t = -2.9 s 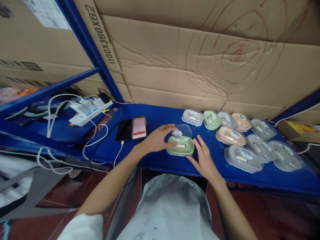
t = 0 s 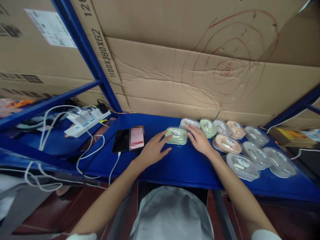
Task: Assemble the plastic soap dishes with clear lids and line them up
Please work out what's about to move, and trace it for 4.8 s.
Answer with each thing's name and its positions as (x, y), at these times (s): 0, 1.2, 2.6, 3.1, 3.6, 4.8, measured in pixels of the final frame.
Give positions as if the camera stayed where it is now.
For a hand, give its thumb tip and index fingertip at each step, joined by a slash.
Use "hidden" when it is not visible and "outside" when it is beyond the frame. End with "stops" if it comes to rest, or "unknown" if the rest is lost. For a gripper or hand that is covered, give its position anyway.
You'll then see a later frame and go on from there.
green soap dish insert: (176, 136) (169, 132) (155, 125) stops
lavender soap dish insert: (190, 124) (186, 127) (170, 120) stops
green soap dish insert: (208, 128) (208, 128) (193, 126) (187, 121) (183, 125) (183, 125)
gray soap dish insert: (222, 128) (222, 128) (222, 128) (222, 128) (217, 124) (203, 124)
clear plastic lid: (176, 133) (153, 115) stops
clear plastic lid: (209, 125) (209, 125) (197, 123) (199, 120) (199, 120) hidden
clear plastic lid: (229, 142) (229, 142) (229, 142) (229, 142) (229, 142) (223, 137)
left hand: (170, 148)/(173, 137) (172, 140)/(172, 137) (169, 136)/(169, 138) stops
right hand: (189, 133)/(185, 126) (185, 133)/(184, 129) (201, 125)/(200, 120) (194, 127)/(194, 124) (210, 123)/(216, 119) (216, 125)/(215, 123)

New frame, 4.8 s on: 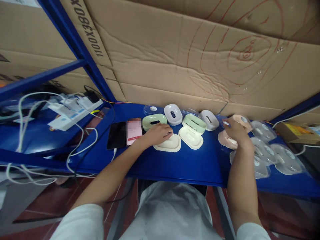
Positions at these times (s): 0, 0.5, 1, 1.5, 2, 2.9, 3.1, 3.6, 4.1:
gray soap dish insert: (209, 119) (209, 119) (209, 119) (209, 119) (207, 117) (207, 114) (203, 114) (198, 114) (199, 114)
peach soap dish insert: (228, 139) (228, 139) (226, 129) (225, 120) (208, 119) stops
clear plastic lid: (231, 133) (233, 135) (235, 138) (238, 141) stops
right hand: (222, 120)/(221, 117) (233, 125)/(231, 120) unknown

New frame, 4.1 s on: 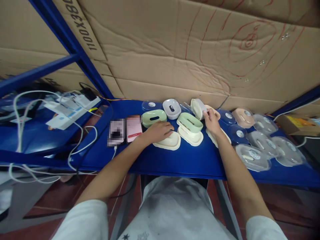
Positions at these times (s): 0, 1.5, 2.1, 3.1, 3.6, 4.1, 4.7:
gray soap dish insert: (198, 109) (219, 112) (219, 112) hidden hidden hidden hidden
gray soap dish insert: (253, 157) (249, 158) (219, 130) (207, 109) stops
gray soap dish insert: (263, 144) (263, 144) (263, 144) (263, 144) (263, 144) (261, 144) (200, 109)
clear plastic lid: (254, 154) (252, 155) (222, 127) (225, 112) stops
right hand: (204, 110)/(203, 113) (250, 169)/(251, 147) (220, 136)/(224, 124) (230, 117)/(234, 118) (238, 119)/(242, 118) (251, 139)/(266, 132) (198, 117)/(203, 103)

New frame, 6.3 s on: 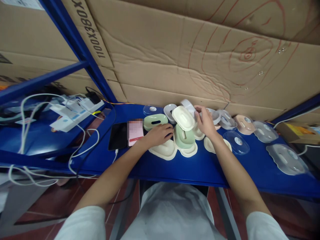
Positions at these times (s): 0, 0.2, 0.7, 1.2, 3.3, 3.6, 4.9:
peach soap dish insert: (245, 124) (245, 124) (244, 123) (238, 106) (184, 110) stops
gray soap dish insert: (189, 108) (199, 126) stops
gray soap dish insert: (265, 131) (265, 131) (265, 131) (265, 131) (259, 128) (254, 120) (179, 108)
cream soap dish base: (183, 118) (189, 131) stops
left hand: (173, 134)/(173, 136) (173, 134)/(172, 136) (172, 133)/(173, 135) (172, 130)/(173, 133) (169, 124)/(171, 117) (170, 123)/(172, 116) (174, 127)/(174, 113)
right hand: (196, 113)/(193, 108) (223, 110)/(220, 103) (238, 127)/(248, 120) (236, 116)/(248, 106) (255, 124)/(262, 126) (256, 120)/(262, 117) (180, 119)/(178, 110)

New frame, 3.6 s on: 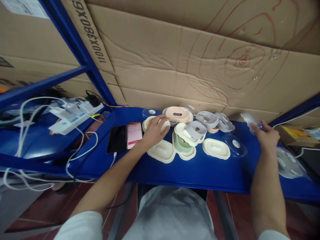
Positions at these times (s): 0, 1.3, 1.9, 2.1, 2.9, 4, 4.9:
gray soap dish insert: (251, 123) (177, 111) (159, 108) stops
gray soap dish insert: (290, 163) (290, 163) (290, 163) (290, 163) (237, 132) (178, 118) (205, 109)
cream soap dish base: hidden hidden hidden hidden hidden (174, 134) (180, 138)
left hand: (169, 126)/(170, 119) (172, 130)/(173, 116) (171, 128)/(170, 115) (171, 128)/(168, 115) (174, 132)/(172, 113) (174, 131)/(172, 116) (180, 147)/(186, 140)
right hand: (253, 122)/(259, 120) (179, 121)/(177, 113) (203, 110)/(201, 103) (250, 131)/(254, 122) (237, 147)/(249, 134) (184, 128)/(180, 123) (190, 151)/(184, 140)

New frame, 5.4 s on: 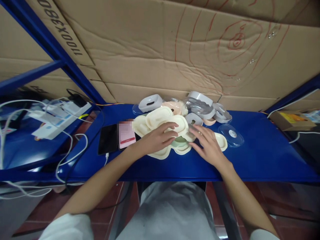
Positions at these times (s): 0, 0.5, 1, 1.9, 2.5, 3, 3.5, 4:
green soap dish insert: (180, 141) (180, 141) (180, 141) (180, 141) (180, 141) (176, 139) (178, 131) (197, 159)
cream soap dish base: (159, 150) (159, 150) (150, 144) (167, 159) (148, 154) stops
cream soap dish base: (215, 142) (214, 142) (208, 155) (181, 167) (180, 167) (181, 169) stops
cream soap dish base: (175, 125) (194, 117) (197, 123) stops
left hand: (174, 138)/(178, 139) (197, 125)/(199, 125) (176, 146)/(180, 140) (175, 177)/(183, 176) (154, 167)/(163, 164) (174, 181)/(177, 178) stops
right hand: (191, 144)/(188, 130) (212, 154)/(210, 146) (207, 168)/(204, 161) (185, 180)/(183, 166) (227, 148)/(237, 137) (187, 152)/(182, 141) (187, 136)/(186, 132) (210, 176)/(209, 168)

